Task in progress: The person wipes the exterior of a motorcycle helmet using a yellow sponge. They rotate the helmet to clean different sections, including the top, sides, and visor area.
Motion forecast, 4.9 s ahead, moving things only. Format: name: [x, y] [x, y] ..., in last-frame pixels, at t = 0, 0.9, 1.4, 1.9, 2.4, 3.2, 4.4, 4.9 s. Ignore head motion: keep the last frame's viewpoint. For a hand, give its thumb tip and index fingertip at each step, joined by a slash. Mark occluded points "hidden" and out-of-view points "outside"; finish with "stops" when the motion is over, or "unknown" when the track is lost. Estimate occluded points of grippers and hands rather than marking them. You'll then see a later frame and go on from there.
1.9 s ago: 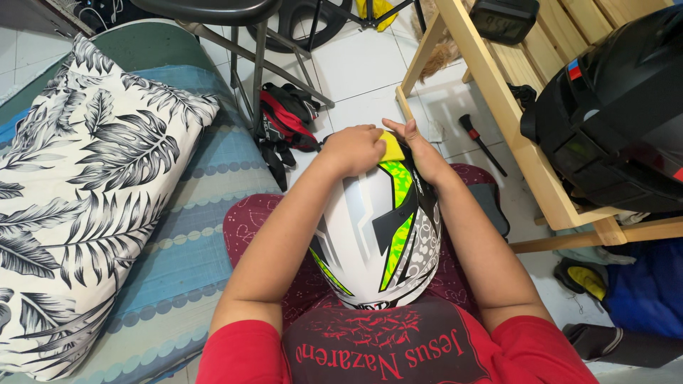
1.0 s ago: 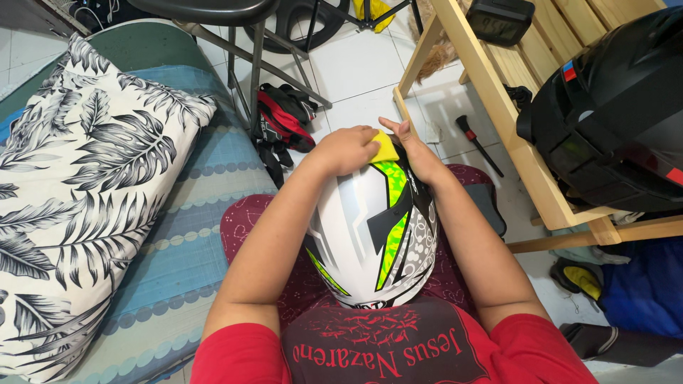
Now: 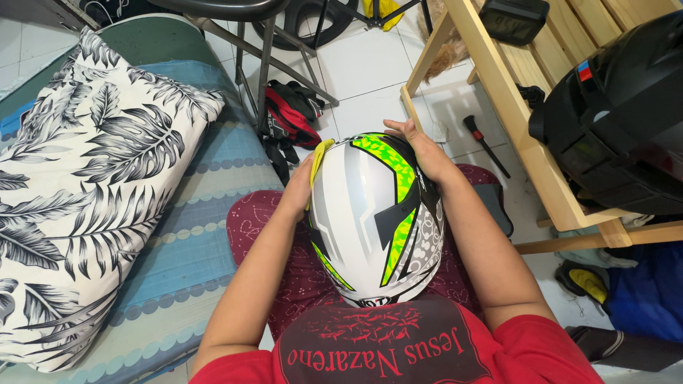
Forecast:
yellow sponge pad with black trim: [318, 160] [367, 150] [393, 166] [386, 169] [368, 165] [329, 169] [358, 170] [386, 182]
left hand: [311, 157]/[327, 150] [368, 150]/[367, 129] [415, 177]/[405, 142] [404, 181]/[399, 144] [381, 172]/[376, 138] [324, 172]/[326, 144] [367, 179]/[367, 142] [407, 193]/[408, 159]

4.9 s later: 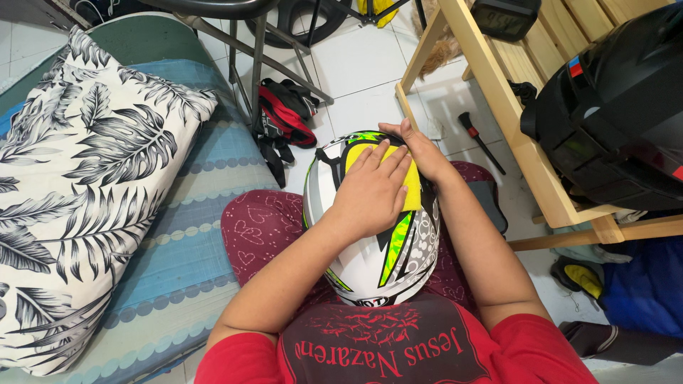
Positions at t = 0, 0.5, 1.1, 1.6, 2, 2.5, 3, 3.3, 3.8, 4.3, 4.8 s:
yellow sponge pad with black trim: [383, 178] [367, 179] [336, 185] [315, 190] [327, 192] [342, 193] [375, 201] [379, 205] [351, 207] [334, 213] [321, 218]
left hand: [404, 189]/[405, 154] [381, 192]/[382, 152] [336, 198]/[333, 156] [311, 201]/[306, 163] [326, 206]/[320, 166] [354, 211]/[354, 166] [395, 218]/[401, 176] [400, 224]/[406, 183] [367, 228]/[367, 183] [336, 233]/[331, 189] [321, 236]/[314, 196]

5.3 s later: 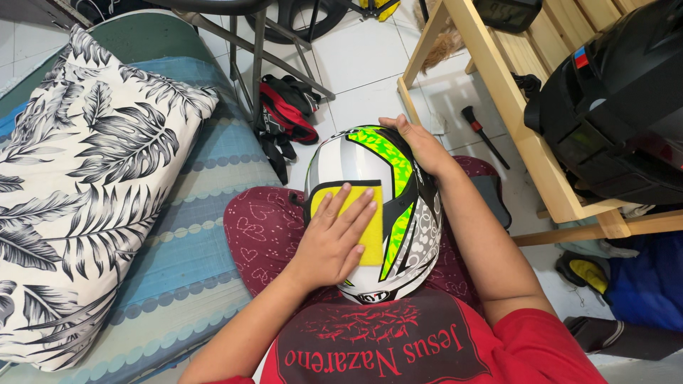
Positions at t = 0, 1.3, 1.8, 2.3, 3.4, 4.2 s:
yellow sponge pad with black trim: [348, 223] [374, 254] [339, 255] [332, 258] [416, 231] [362, 260]
left hand: [361, 246]/[373, 203] [378, 284]/[408, 254] [347, 276]/[360, 250] [340, 280]/[353, 259] [431, 259]/[441, 222] [368, 287]/[390, 264]

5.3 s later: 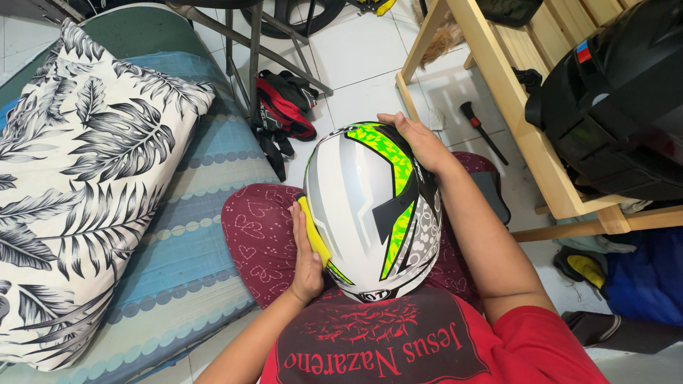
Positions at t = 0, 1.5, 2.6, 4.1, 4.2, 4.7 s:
yellow sponge pad with black trim: [312, 231] [326, 180] [323, 143] [312, 173] [314, 168] [327, 140]
left hand: [317, 252]/[301, 212] [329, 200]/[322, 156] [317, 145]/[331, 128] [310, 186]/[307, 150] [311, 178]/[310, 143] [323, 143]/[338, 123]

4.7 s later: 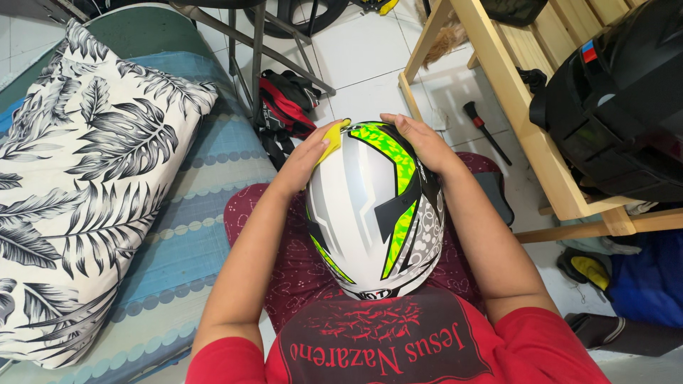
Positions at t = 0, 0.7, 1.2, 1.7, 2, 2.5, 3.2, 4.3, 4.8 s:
yellow sponge pad with black trim: [330, 141] [324, 158] [328, 204] [331, 257] [326, 257] [317, 202] [326, 148] [328, 173] [331, 229]
left hand: [326, 143]/[341, 123] [322, 174]/[326, 138] [335, 227]/[335, 185] [345, 284]/[349, 255] [337, 281]/[332, 250] [320, 221]/[310, 178] [322, 156]/[331, 127] [328, 192]/[324, 149] [345, 253]/[345, 212]

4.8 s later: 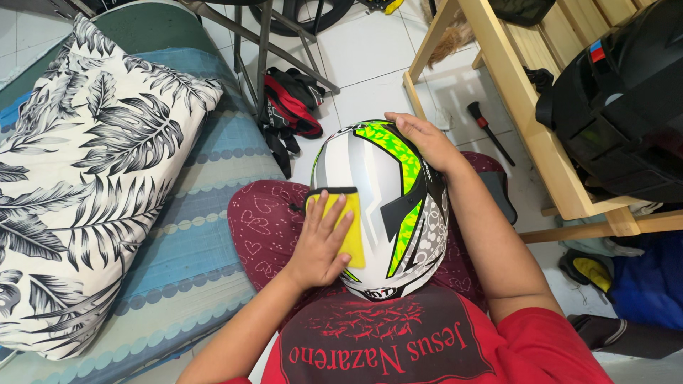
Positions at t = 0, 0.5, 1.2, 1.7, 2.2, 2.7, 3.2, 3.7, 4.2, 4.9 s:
yellow sponge pad with black trim: [336, 228] [349, 256] [339, 210] [342, 170] [343, 143] [342, 133] [341, 144] [341, 195] [358, 245] [363, 245]
left hand: [350, 253]/[351, 212] [360, 282]/[370, 252] [355, 231]/[345, 179] [348, 185]/[340, 139] [344, 150]/[348, 118] [341, 133]/[350, 121] [339, 152]/[344, 120] [354, 216]/[351, 167] [368, 274]/[377, 234] [373, 274]/[384, 233]

